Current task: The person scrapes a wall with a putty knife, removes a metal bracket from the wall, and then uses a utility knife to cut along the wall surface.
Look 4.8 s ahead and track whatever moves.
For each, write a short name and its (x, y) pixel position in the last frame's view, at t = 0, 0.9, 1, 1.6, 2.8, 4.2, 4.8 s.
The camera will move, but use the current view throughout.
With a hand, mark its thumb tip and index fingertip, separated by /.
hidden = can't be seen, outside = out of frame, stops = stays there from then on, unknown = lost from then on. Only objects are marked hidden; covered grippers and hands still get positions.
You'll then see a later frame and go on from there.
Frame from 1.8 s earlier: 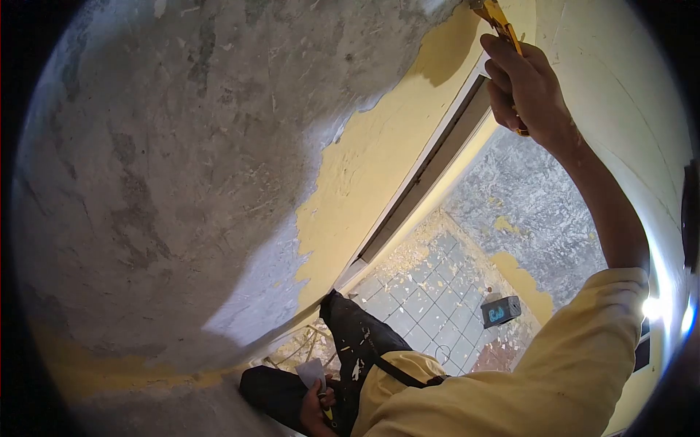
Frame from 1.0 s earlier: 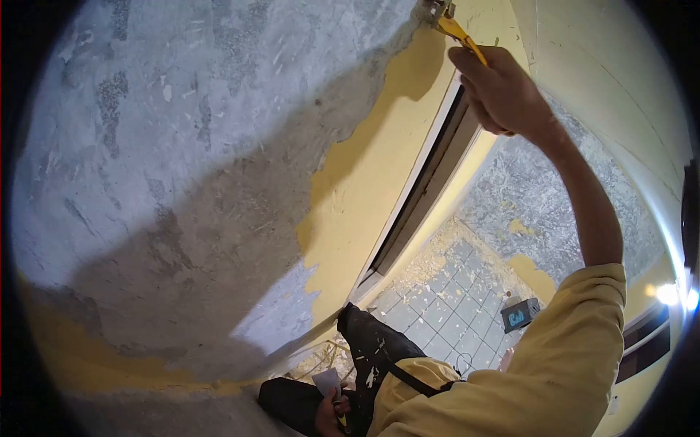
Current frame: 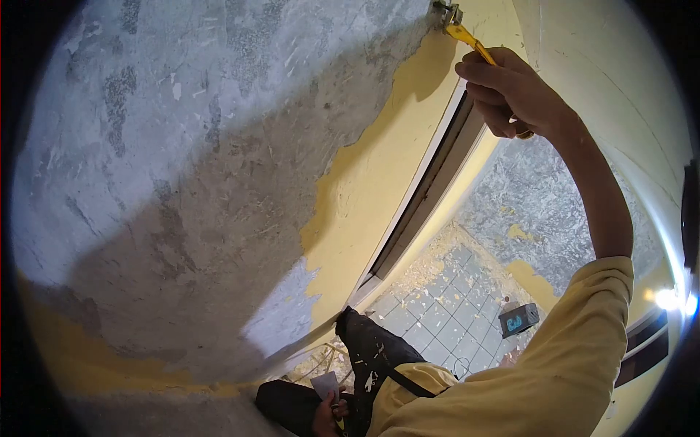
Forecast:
gold metal curtain rod bracket: (485, 54) (504, 27) (498, 27) (501, 26) (470, 59) (462, 77) (447, 103)
left hand: (328, 392)/(341, 391) (326, 392)/(333, 403) (325, 392)/(335, 396) (327, 391)/(332, 404) (329, 391)/(331, 406) (330, 389)/(340, 392) (326, 386)/(340, 386)
right hand: (463, 65)/(489, 89) (502, 35)/(507, 22) (497, 29)/(506, 17) (501, 31)/(517, 40) (452, 62)/(464, 85) (444, 90)/(456, 114) (428, 30)/outside

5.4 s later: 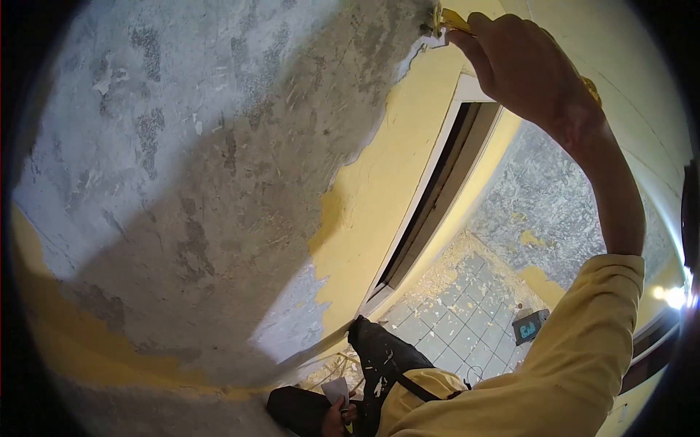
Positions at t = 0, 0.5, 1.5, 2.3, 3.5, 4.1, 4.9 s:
gold metal curtain rod bracket: (464, 26) (468, 25) (451, 30) (471, 68) (432, 93) (419, 59) (414, 101)
putty knife with black and yellow handle: (341, 402) (340, 401) (339, 404) (337, 397) (334, 389) stops
left hand: (338, 396)/(341, 408) (336, 396)/(337, 411) (337, 397)/(349, 396) (335, 392)/(341, 397) (338, 373)/(349, 377) (337, 371)/(348, 375) (334, 381)/(344, 385)
right hand: (459, 38)/(484, 41) (474, 33)/(491, 35) (463, 35)/(494, 25) (475, 84)/(486, 93) (413, 116)/(405, 94) (429, 59)/(432, 115) (374, 106)/(377, 135)

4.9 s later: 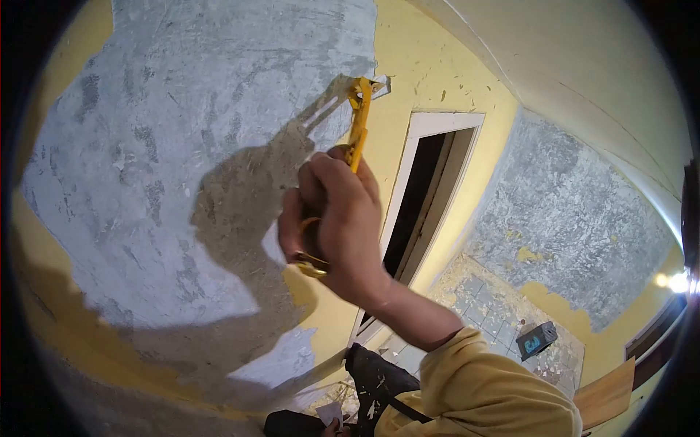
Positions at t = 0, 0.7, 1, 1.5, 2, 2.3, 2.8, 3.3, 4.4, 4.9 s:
gold metal curtain rod bracket: (357, 147) (429, 128) (416, 144) (443, 117) (445, 100) (427, 120) (411, 151) (387, 170) (384, 154) (384, 154)
putty knife with black and yellow handle: (332, 417) (332, 416) (331, 415) (332, 416) (332, 417) (332, 416) (332, 417) (334, 424) (359, 349) (413, 304)
left hand: (332, 408)/(342, 412) (337, 408)/(347, 411) (329, 403)/(339, 407) (332, 407)/(342, 410) (330, 414)/(339, 418) (333, 414)/(341, 418) (338, 422)/(347, 424) (332, 421)/(343, 420) (353, 344)/(367, 327) (429, 304)/(418, 280)
right hand: (321, 156)/(325, 182) (431, 146)/(445, 141) (400, 157)/(420, 153) (442, 137)/(456, 114) (442, 107)/(462, 104) (428, 132)/(436, 136) (410, 150)/(402, 123) (420, 216)/(419, 173) (421, 232)/(436, 194) (424, 335)/(415, 291)

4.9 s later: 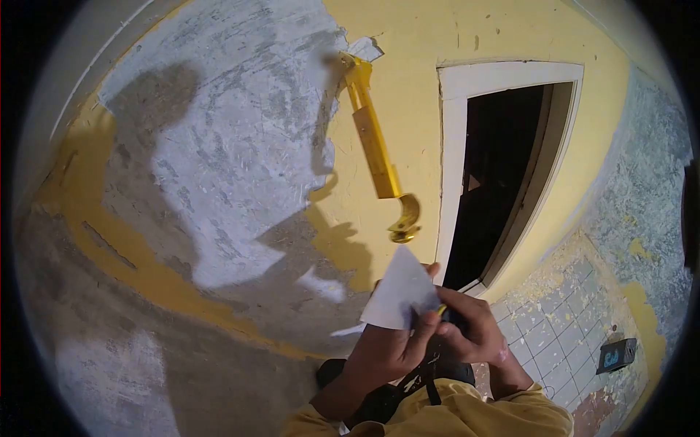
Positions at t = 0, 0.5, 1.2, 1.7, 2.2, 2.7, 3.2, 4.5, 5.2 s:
gold metal curtain rod bracket: (373, 144) (373, 152) (269, 127) (274, 121) (273, 122) (254, 106) (234, 106) (264, 112) (270, 118)
putty knife with black and yellow handle: (421, 304) (470, 173) (428, 103) (448, 75) (444, 111) (482, 188) (493, 195) (397, 12) outside
left hand: (430, 312)/(431, 278) (416, 194)/(402, 192) (257, 169)/(266, 158) (253, 156)/(245, 121) (257, 148)/(253, 113) (219, 139)/(203, 106) (215, 126)/(193, 112) (229, 133)/(205, 123) (242, 136)/(208, 127)
right hand: (431, 338)/(434, 289) (470, 202)/(482, 153) (436, 133)/(441, 87) (446, 112)/(460, 71) (456, 150)/(450, 107) (509, 226)/(504, 197) (516, 253)/(518, 206) outside unknown

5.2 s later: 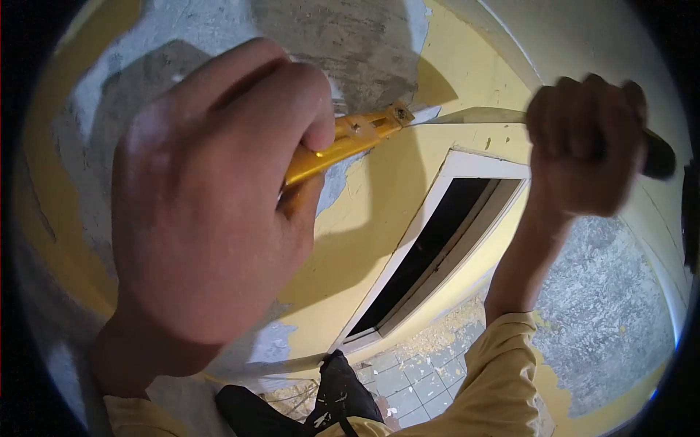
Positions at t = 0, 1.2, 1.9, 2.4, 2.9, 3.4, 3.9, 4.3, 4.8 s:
gold metal curtain rod bracket: (339, 140) (343, 131) (329, 134) (327, 133) (317, 131) (316, 129) (313, 123) (269, 99) (290, 102)
putty knife with black and yellow handle: (521, 118) (516, 129) (549, 147) (548, 148) (552, 142) (553, 147) (557, 149) (533, 218) (422, 347)
left hand: (340, 155)/(347, 130) (316, 150)/(334, 129) (333, 155)/(343, 138) (324, 153)/(342, 141) (325, 158)/(349, 143) (329, 155)/(346, 141) (324, 155)/(337, 134) (224, 158)/(265, 114) (334, 162)/(330, 138)
right hand: (610, 103)/(602, 144) (603, 116)/(577, 147) (628, 127)/(619, 183) (627, 137)/(616, 185) (626, 135)/(615, 178) (631, 137)/(620, 184) (628, 146)/(617, 192) (611, 240)/(602, 212) (442, 331)/(440, 333)

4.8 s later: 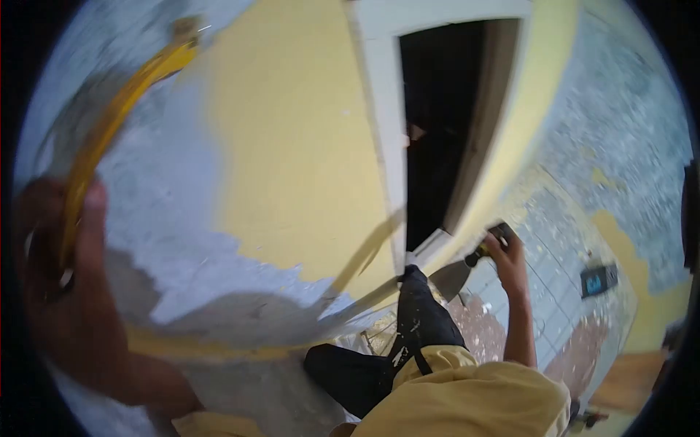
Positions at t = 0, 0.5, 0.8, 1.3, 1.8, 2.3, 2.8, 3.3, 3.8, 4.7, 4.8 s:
gold metal curtain rod bracket: (106, 128) (133, 118) (142, 117) (329, 73) (329, 73) (288, 87) outside outside (332, 9) (324, 18) (329, 16)
putty knife with black and yellow handle: (470, 260) (437, 274) (400, 295) (371, 305) (336, 337) (242, 335) (67, 271) (76, 185) (66, 224) (67, 255) (72, 230)
left hand: (88, 193)/(61, 194) (82, 194)/(57, 194) (82, 200)/(54, 200) (325, 407)/(336, 349) (363, 343)/(353, 331) (181, 344)/(216, 352) unknown
right hand: (489, 235)/(489, 235) (478, 233)/(463, 231) (401, 283)/(396, 264) (387, 309)/(380, 285) (348, 350)/(344, 306) (279, 110)/(285, 18) outside outside outside (354, 9)/outside (351, 13)/(360, 2)

